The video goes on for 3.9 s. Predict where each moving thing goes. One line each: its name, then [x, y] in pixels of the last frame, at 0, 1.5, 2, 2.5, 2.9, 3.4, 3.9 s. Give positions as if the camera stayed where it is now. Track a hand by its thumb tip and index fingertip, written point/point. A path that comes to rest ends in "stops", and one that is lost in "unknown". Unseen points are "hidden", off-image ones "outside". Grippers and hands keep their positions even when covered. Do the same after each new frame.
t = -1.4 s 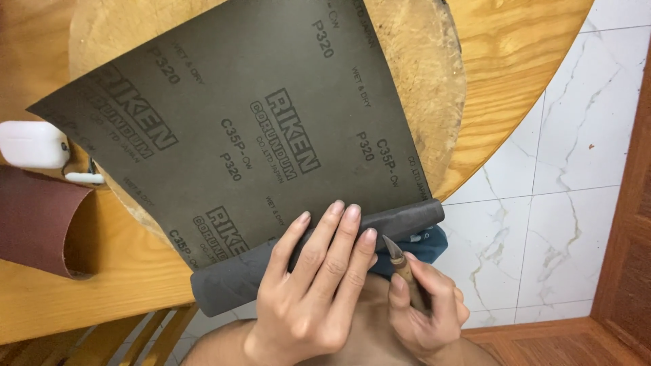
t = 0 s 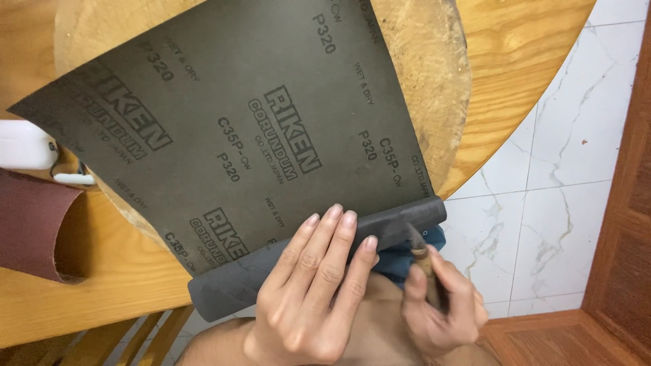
small wooden-handled carving knife: [424, 263] [446, 255] [437, 267] [435, 270] [444, 253] [473, 249] [439, 250]
right hand: [420, 268]/[436, 257] [442, 261]/[462, 252] [434, 268]/[448, 256] [430, 272]/[450, 259] [440, 258]/[458, 248] [460, 254]/[489, 249] [430, 250]/[449, 253]

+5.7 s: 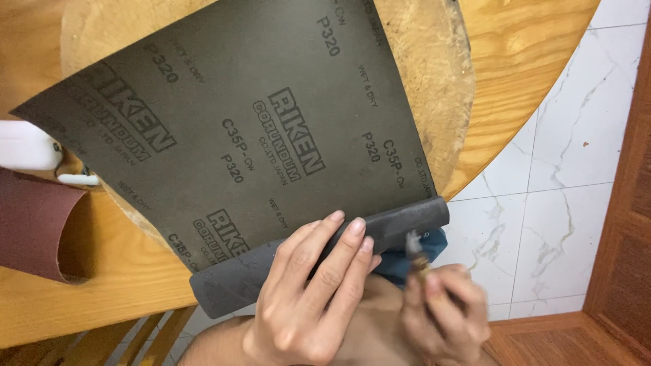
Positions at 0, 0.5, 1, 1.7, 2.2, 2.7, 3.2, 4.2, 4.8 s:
small wooden-handled carving knife: [421, 272] [434, 255] [414, 260] [435, 259] [433, 252] [416, 275] [451, 256] [450, 256] [453, 266]
right hand: [415, 277]/[426, 282] [426, 261]/[443, 263] [407, 263]/[423, 269] [429, 267]/[445, 270] [423, 262]/[440, 263] [418, 284]/[429, 269] [459, 264]/[461, 249] [460, 264]/[462, 252] [442, 271]/[466, 277]

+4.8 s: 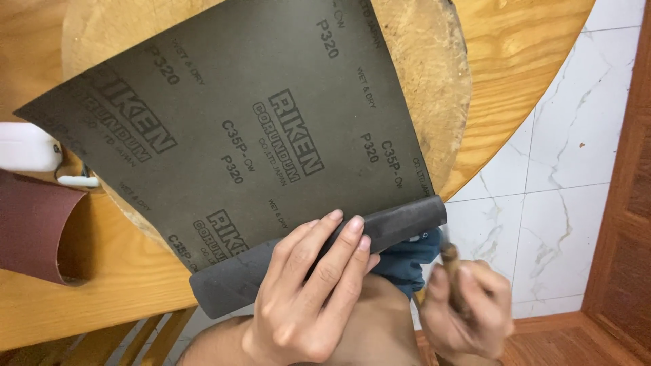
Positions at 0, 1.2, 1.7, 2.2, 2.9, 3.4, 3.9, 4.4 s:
small wooden-handled carving knife: [452, 264] [431, 255] [419, 255] [397, 270] [433, 254] [434, 253] [420, 256] [407, 273]
left hand: [372, 252]/[365, 243] [373, 255]/[365, 245] [374, 256]/[365, 245] [371, 253]/[363, 242] [373, 254]/[365, 243] [372, 255]/[364, 245] [377, 262]/[367, 249] [383, 281]/[375, 271]
right hand: [441, 269]/[464, 275] [422, 262]/[441, 264] [414, 265]/[426, 265] [399, 278]/[407, 261] [438, 263]/[442, 248] [441, 263]/[445, 249] [413, 265]/[433, 267] [401, 279]/[415, 285]

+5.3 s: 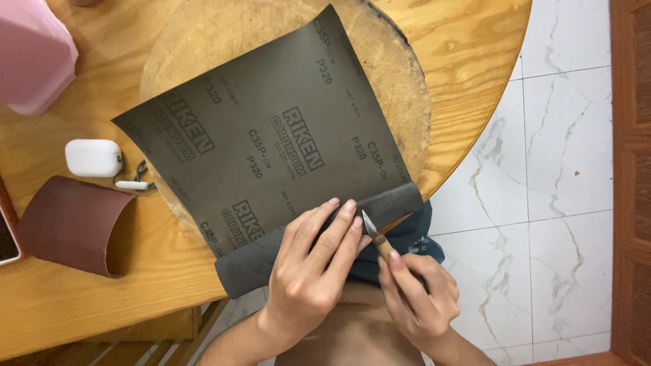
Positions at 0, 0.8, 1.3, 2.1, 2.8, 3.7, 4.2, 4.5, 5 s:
small wooden-handled carving knife: [384, 248] [385, 248] [403, 249] [444, 232] [412, 236] [409, 233] [400, 236] [419, 238] [401, 251]
right hand: [387, 256]/[394, 255] [394, 257]/[388, 246] [408, 259]/[411, 251] [443, 243]/[458, 235] [408, 242]/[419, 247] [405, 242]/[417, 245] [397, 246]/[408, 246] [414, 244]/[428, 245] [407, 259]/[406, 247]

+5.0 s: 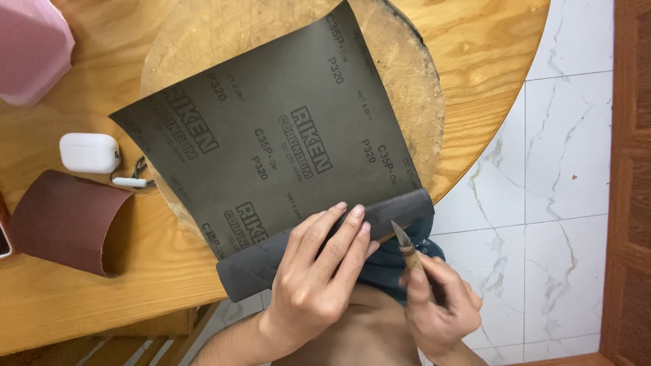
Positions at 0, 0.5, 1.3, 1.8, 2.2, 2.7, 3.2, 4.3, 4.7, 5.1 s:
small wooden-handled carving knife: [412, 260] [443, 242] [419, 244] [429, 242] [417, 244] [408, 245] [400, 251] [400, 259] [397, 251] [398, 254]
right hand: [418, 269]/[416, 255] [447, 251]/[447, 247] [422, 250]/[429, 245] [434, 246]/[438, 242] [423, 251]/[425, 248] [404, 255]/[418, 255] [394, 260]/[410, 260] [397, 270]/[415, 266] [405, 259]/[401, 256] [405, 262]/[404, 256]

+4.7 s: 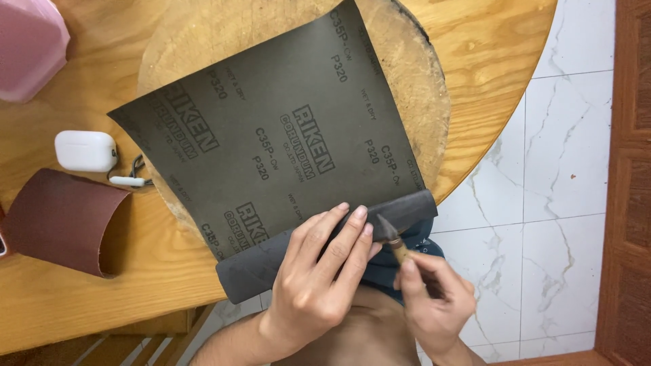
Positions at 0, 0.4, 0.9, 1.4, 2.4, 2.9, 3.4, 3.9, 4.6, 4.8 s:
small wooden-handled carving knife: [401, 253] [402, 256] [402, 254] [437, 242] [434, 243] [430, 245] [412, 250] [400, 255] [412, 247] [443, 245]
right hand: [409, 261]/[405, 258] [408, 264]/[407, 258] [411, 264]/[408, 256] [432, 249]/[451, 255] [430, 246]/[445, 252] [425, 251]/[441, 256] [406, 259]/[423, 260] [407, 265]/[403, 260] [420, 256]/[416, 255] [450, 251]/[444, 256]

